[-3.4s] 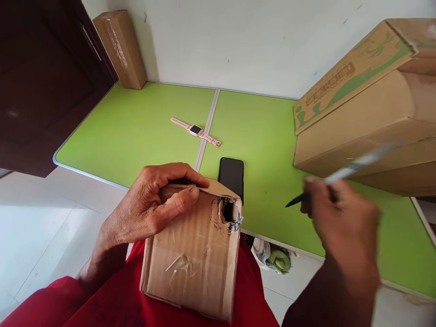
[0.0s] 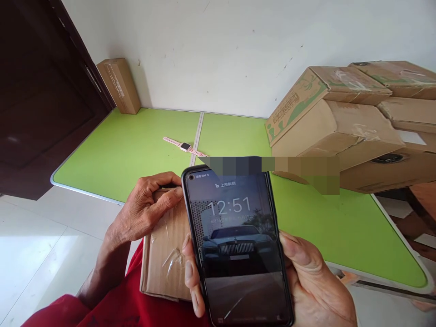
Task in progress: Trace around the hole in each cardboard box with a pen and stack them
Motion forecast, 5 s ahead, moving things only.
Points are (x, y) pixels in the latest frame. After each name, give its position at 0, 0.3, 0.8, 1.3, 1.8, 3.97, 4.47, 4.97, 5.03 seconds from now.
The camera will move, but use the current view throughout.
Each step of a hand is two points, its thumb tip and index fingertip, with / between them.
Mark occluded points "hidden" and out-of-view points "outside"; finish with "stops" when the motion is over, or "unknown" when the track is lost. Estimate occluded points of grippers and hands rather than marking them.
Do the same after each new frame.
small taped cardboard box with corner hole: (168, 245) (164, 247) (170, 244) (173, 245) (177, 244) hidden hidden (144, 146) (133, 137)
black smartphone: hidden hidden (238, 241) (250, 242) (288, 187) (238, 192) stops
left hand: (190, 196)/(192, 196) (190, 195)/(187, 203) (187, 189)/(196, 192) (186, 188)/(192, 194) (184, 187)/(192, 193) unknown
right hand: (279, 229)/(212, 233) (269, 233)/(203, 247) (276, 223)/(215, 220) (283, 226)/(227, 220) (310, 179)/(275, 169) unknown

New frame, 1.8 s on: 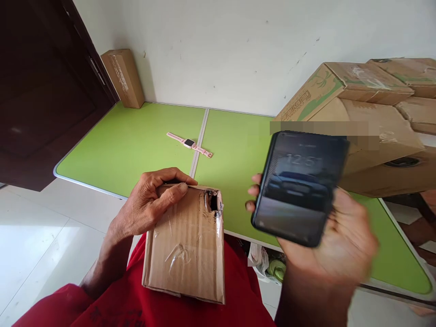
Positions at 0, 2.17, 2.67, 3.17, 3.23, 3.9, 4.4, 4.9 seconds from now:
small taped cardboard box with corner hole: (185, 243) hidden hidden (156, 149) (155, 144) (120, 128) (119, 113) (120, 106)
black smartphone: (300, 188) (242, 189) stops

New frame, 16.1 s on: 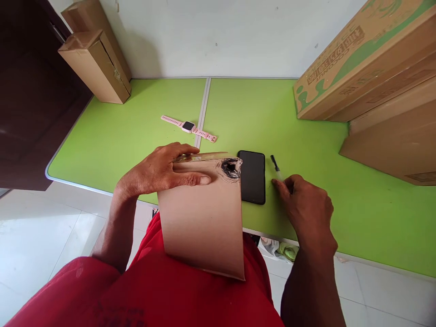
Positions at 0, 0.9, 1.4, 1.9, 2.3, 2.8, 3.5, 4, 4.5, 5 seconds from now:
long plain cardboard box with corner hole: (202, 218) (199, 218) (197, 218) (196, 219) (201, 220) (188, 219) stops
black smartphone: (252, 177) (251, 172) (253, 175) (267, 177) (343, 196) (262, 217) (251, 213) (270, 222) (279, 226) (266, 225)
left hand: (212, 180)/(200, 155) (208, 178)/(196, 154) (204, 178)/(195, 155) (201, 177)/(192, 156) (212, 180)/(198, 155) (210, 177)/(200, 156) (205, 173)/(198, 155) stops
right hand: (269, 174)/(287, 192) (237, 182)/(266, 173) (236, 191)/(263, 187) (263, 186)/(260, 176) (411, 193)/(302, 179) (270, 227)/(221, 216) (288, 196)/(221, 200) (311, 210)/(225, 208) (322, 214)/(230, 209) (317, 210)/(220, 205)

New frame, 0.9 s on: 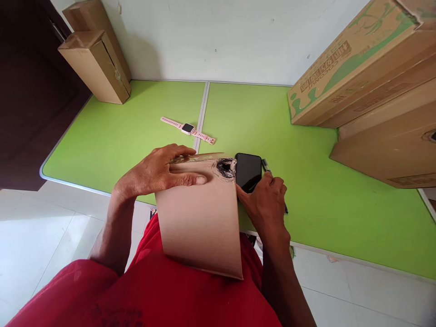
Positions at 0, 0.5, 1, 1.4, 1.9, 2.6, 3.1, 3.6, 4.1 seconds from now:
long plain cardboard box with corner hole: (200, 218) (197, 218) (197, 220) (201, 220) (188, 219) stops
black smartphone: (249, 174) (250, 177) (265, 179) (342, 196) (268, 217) (255, 212) (274, 221) (283, 225) (269, 225)
right hand: (235, 183)/(263, 175) (234, 193)/(259, 189) (260, 187)/(257, 178) (397, 193)/(300, 181) (271, 225)/(223, 215) (287, 196)/(223, 200) (309, 209)/(227, 208) (319, 213)/(233, 209) (314, 210)/(221, 205)

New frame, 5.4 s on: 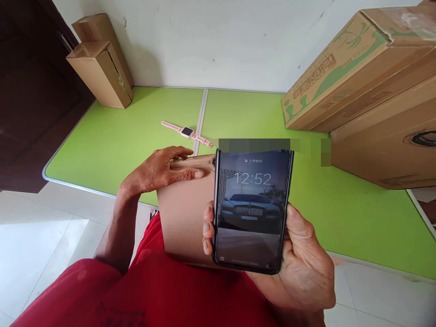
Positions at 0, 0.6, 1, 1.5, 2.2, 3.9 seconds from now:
long plain cardboard box with corner hole: (189, 215) (196, 215) (196, 216) (198, 216) (167, 210) (111, 69)
black smartphone: (252, 211) (281, 206) (269, 189) (245, 188) stops
left hand: (203, 173)/(195, 158) (202, 173)/(194, 156) (203, 171)/(195, 156) (203, 169)/(194, 155) (165, 189)/(147, 158) unknown
right hand: (283, 196)/(222, 198) (324, 193)/(248, 193) (279, 176)/(267, 180) (253, 185)/(251, 187) (192, 211)/(208, 176) (324, 145)/(303, 156)

